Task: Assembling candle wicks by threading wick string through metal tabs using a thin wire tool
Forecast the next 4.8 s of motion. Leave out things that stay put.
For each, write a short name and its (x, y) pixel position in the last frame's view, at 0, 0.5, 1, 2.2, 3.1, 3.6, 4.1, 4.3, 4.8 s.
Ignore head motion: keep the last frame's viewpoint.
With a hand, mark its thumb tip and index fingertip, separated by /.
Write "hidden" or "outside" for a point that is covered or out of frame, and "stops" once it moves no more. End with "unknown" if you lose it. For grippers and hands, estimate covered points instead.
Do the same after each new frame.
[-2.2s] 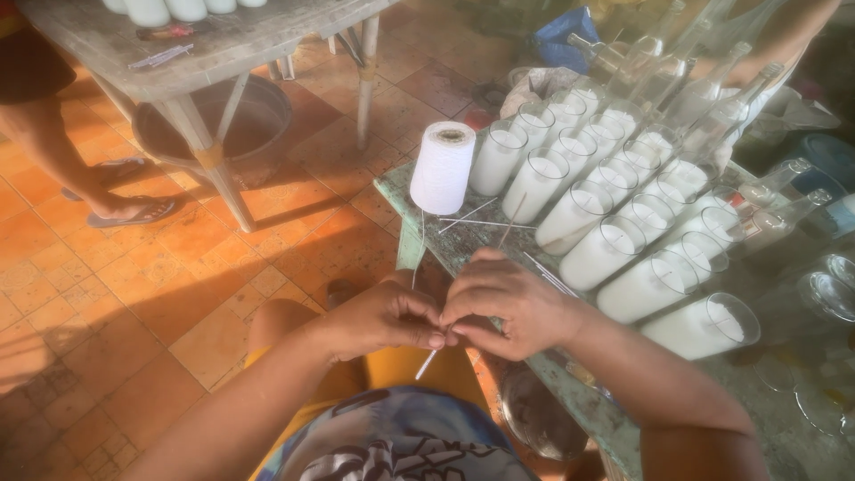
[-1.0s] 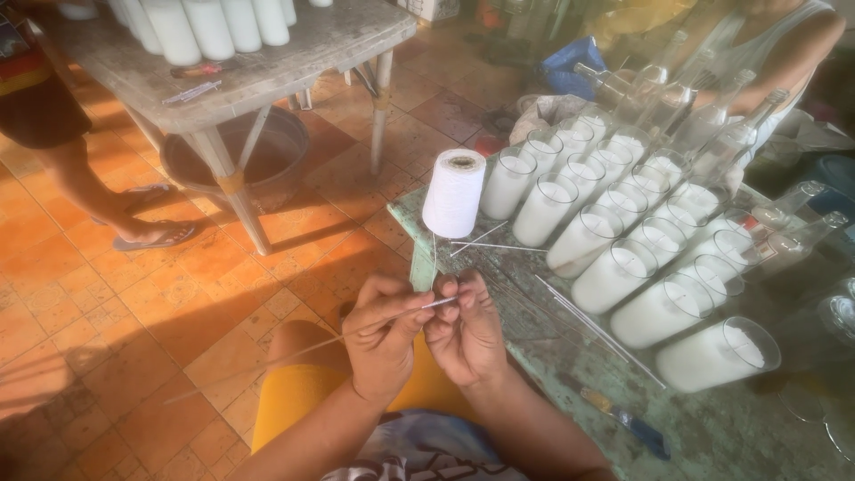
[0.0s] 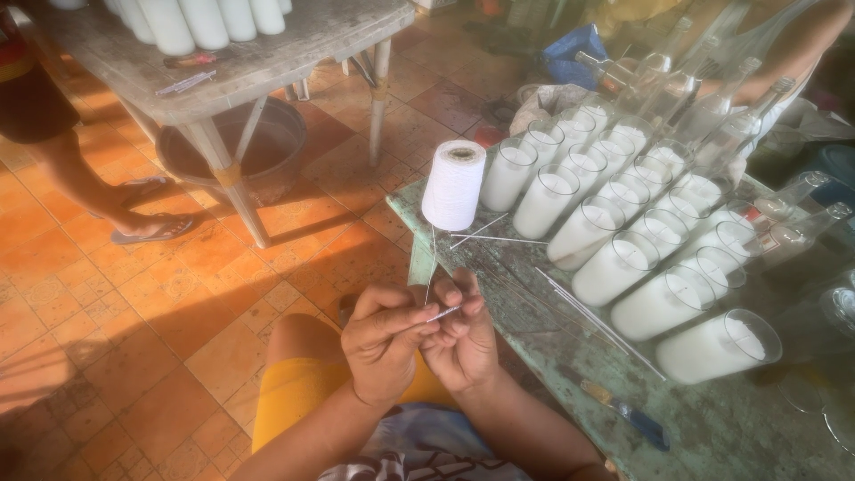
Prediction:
right hand: (475, 302)/(464, 286) (474, 298)/(464, 284) (476, 296)/(467, 290) (481, 297)/(467, 281) (487, 288)/(471, 288) (490, 284)/(471, 283) (492, 285)/(474, 287) (479, 284)/(466, 250) (480, 286)/(469, 251)

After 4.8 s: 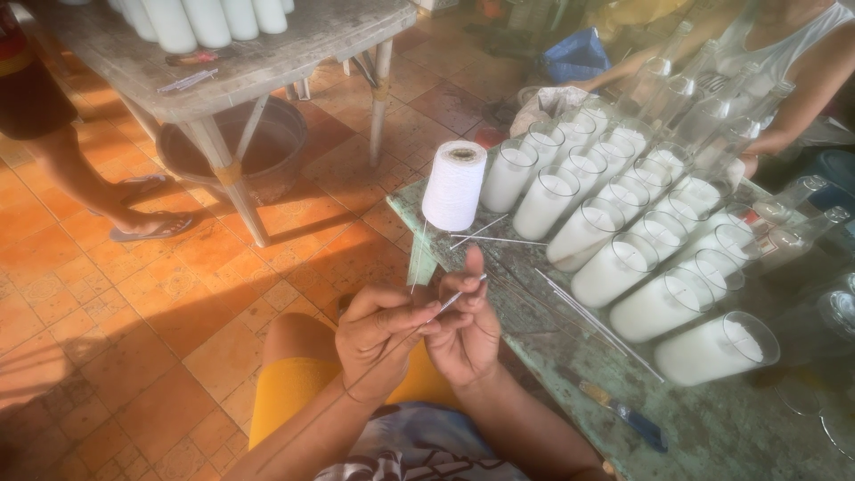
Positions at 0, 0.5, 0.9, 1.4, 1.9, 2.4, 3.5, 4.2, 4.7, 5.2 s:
thin stick wrapped with white wick string: (405, 338) (406, 340) (405, 344) (405, 342) (407, 341) (407, 341) (276, 278) (281, 283) (283, 288) (253, 273)
left hand: (426, 323)/(429, 309) (430, 323)/(432, 309) (427, 323)/(432, 309) (427, 323)/(429, 309) (428, 323)/(430, 311) (424, 326)/(428, 313) (266, 284)/(268, 274) (274, 287)/(269, 281) (279, 286)/(276, 282) (244, 277)/(245, 271)
right hand: (482, 289)/(471, 254) (482, 286)/(475, 256) (490, 283)/(480, 264) (481, 281)/(475, 246) (483, 282)/(479, 251) (482, 283)/(486, 255) (469, 287)/(441, 275) (446, 387)/(428, 386) unknown

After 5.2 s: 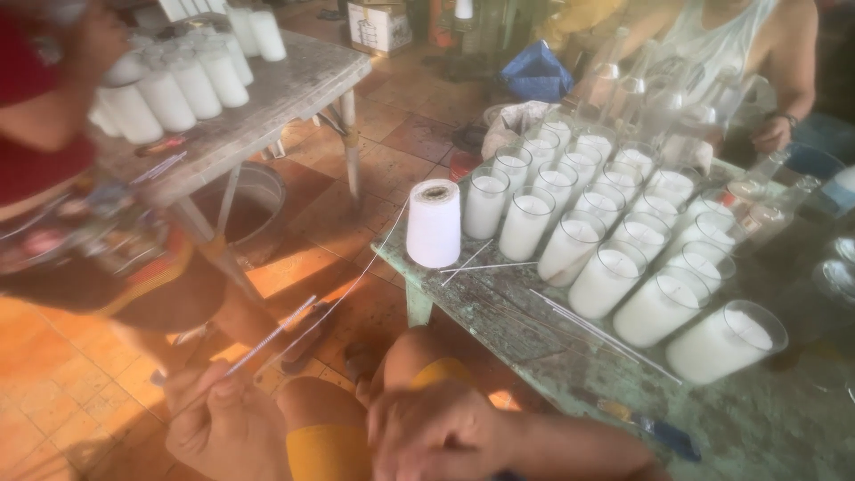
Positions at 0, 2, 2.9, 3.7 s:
thin stick wrapped with white wick string: (232, 370) (258, 342) (347, 413) (374, 415)
left hand: (223, 377)/(224, 369) (259, 349)/(252, 337) (366, 400)/(360, 386) (378, 404)/(375, 392)
right hand: (407, 468)/(392, 480) outside (435, 335)/(429, 333) (440, 335)/(425, 308)

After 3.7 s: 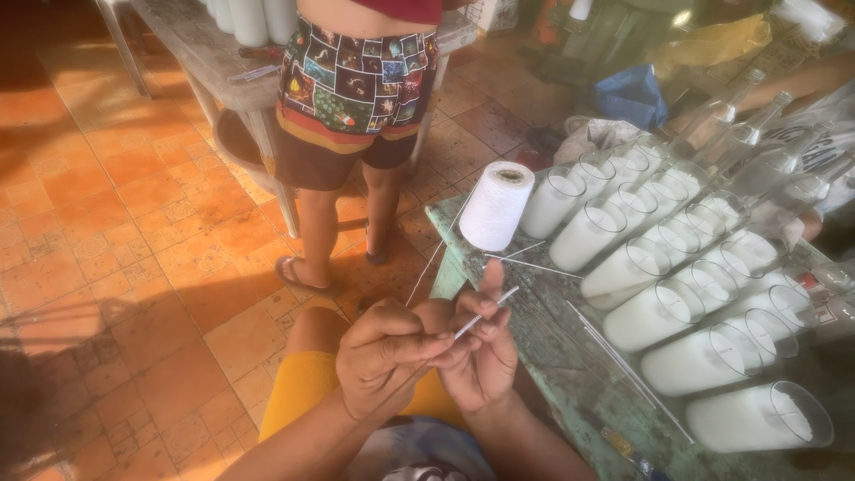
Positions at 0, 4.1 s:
thin stick wrapped with white wick string: (425, 363) (388, 237)
left hand: (441, 354)/(444, 341) (377, 281)/(386, 269)
right hand: (500, 314)/(494, 283) (518, 273)/(524, 229)

